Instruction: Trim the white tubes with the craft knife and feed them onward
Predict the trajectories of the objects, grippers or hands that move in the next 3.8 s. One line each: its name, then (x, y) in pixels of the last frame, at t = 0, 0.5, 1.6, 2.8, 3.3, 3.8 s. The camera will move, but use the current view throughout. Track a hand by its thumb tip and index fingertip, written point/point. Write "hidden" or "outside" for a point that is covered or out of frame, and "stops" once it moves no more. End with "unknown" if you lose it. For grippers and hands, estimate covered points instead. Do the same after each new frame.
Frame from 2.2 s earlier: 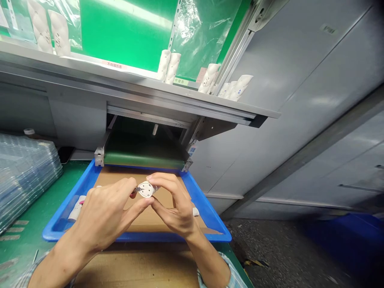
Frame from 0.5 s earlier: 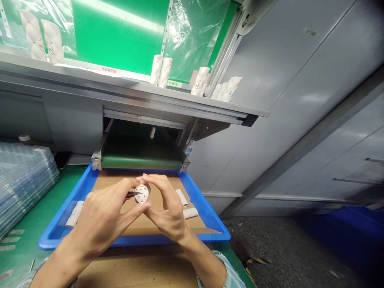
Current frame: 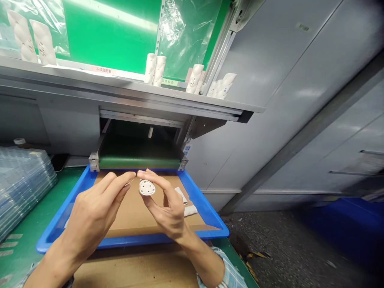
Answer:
pink craft knife: (128, 183) (128, 189) (69, 212) (103, 195) (123, 193) (125, 192)
white tube: (147, 187) (146, 187) (143, 188) (143, 186) (141, 189) (139, 192)
left hand: (128, 188)/(135, 177) (131, 192)/(140, 175) (130, 196)/(140, 183) (128, 189)/(126, 180) (138, 195)/(119, 202) (140, 198)/(123, 198)
right hand: (142, 191)/(142, 176) (143, 190)/(145, 178) (144, 190)/(140, 179) (142, 187)/(136, 171) (136, 194)/(135, 180) (136, 197)/(131, 183)

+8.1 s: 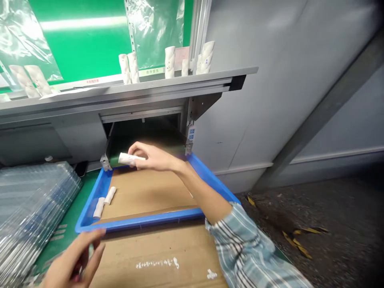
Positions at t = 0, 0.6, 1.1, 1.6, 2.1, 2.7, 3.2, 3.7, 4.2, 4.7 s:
pink craft knife: (83, 268) (118, 186) (111, 187) (110, 193) stops
white tube: (131, 160) (142, 174) (134, 175) stops
left hand: (103, 242)/(101, 223) (137, 179)/(135, 169) (132, 180)/(133, 168) (129, 184)/(135, 171) stops
right hand: (134, 165)/(129, 157) (145, 181)/(142, 170) (140, 182)/(132, 167) (145, 174)/(130, 167) (146, 168)/(131, 170) (149, 179)/(130, 168) (146, 177)/(130, 169) stops

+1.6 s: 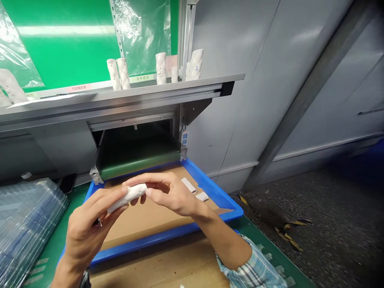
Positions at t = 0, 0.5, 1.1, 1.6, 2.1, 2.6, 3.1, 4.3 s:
pink craft knife: (99, 222) (100, 226) (97, 223) (97, 225) (97, 224) (96, 224) (97, 225) (53, 241)
left hand: (123, 205)/(130, 190) (122, 206)/(130, 192) (121, 206)/(126, 192) (121, 206)/(128, 193) (120, 206)/(128, 192) (122, 206)/(127, 192) (122, 208)/(128, 193) (124, 203)/(118, 184)
right hand: (142, 194)/(124, 186) (142, 186)/(125, 189) (147, 198)/(124, 187) (143, 197)/(124, 188) (143, 195)/(124, 186) (144, 199)/(124, 187) (144, 197)/(125, 189) (135, 198)/(127, 187)

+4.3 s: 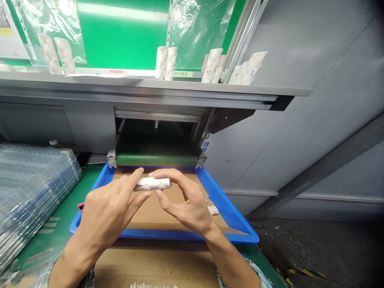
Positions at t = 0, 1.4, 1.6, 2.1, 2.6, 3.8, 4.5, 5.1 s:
pink craft knife: (82, 206) (80, 206) (80, 205) (125, 196) (117, 194) (128, 196) (137, 190) (82, 208)
white tube: (153, 184) (155, 187) (156, 187) (151, 186) (151, 183) (149, 186) (150, 190) (148, 192)
left hand: (147, 191)/(142, 171) (147, 192)/(143, 180) (149, 192)/(143, 181) (146, 188)/(149, 181) (144, 187)/(144, 174) (149, 190)/(146, 180) (150, 197)/(138, 193) (149, 196)/(134, 204)
right hand: (157, 190)/(153, 177) (158, 193)/(153, 181) (158, 193)/(154, 181) (158, 193)/(154, 182) (153, 192)/(153, 171) (146, 193)/(147, 176) (154, 194)/(143, 182) (152, 194)/(141, 183)

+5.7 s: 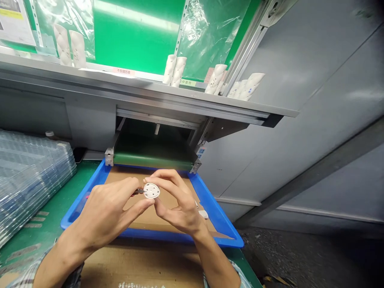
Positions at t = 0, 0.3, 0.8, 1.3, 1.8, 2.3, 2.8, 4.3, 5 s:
pink craft knife: (138, 191) (140, 195) (80, 196) (81, 195) (85, 197) (84, 198) (140, 182) (141, 185) (76, 199)
left hand: (149, 195)/(141, 197) (152, 198)/(137, 202) (150, 199)/(132, 193) (148, 198)/(131, 199) (148, 196)/(135, 200) (150, 193)/(133, 201) (137, 185)/(146, 171) (138, 189)/(149, 178) (138, 189)/(145, 180)
right hand: (153, 195)/(144, 181) (143, 197)/(138, 177) (145, 201)/(139, 182) (146, 199)/(140, 181) (148, 195)/(143, 179) (142, 199)/(142, 182) (150, 190)/(151, 175) (152, 189)/(148, 179) (152, 187)/(147, 178)

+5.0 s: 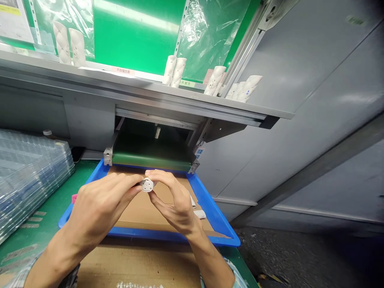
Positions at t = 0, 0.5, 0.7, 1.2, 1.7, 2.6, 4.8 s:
pink craft knife: (75, 198) (78, 215) (137, 188) (136, 186) (138, 186) (66, 206) hidden
left hand: (138, 189)/(145, 180) (140, 189)/(141, 184) (138, 187)/(137, 197) (138, 188)/(139, 183) (140, 189)/(142, 183) (134, 184)/(135, 177) unknown

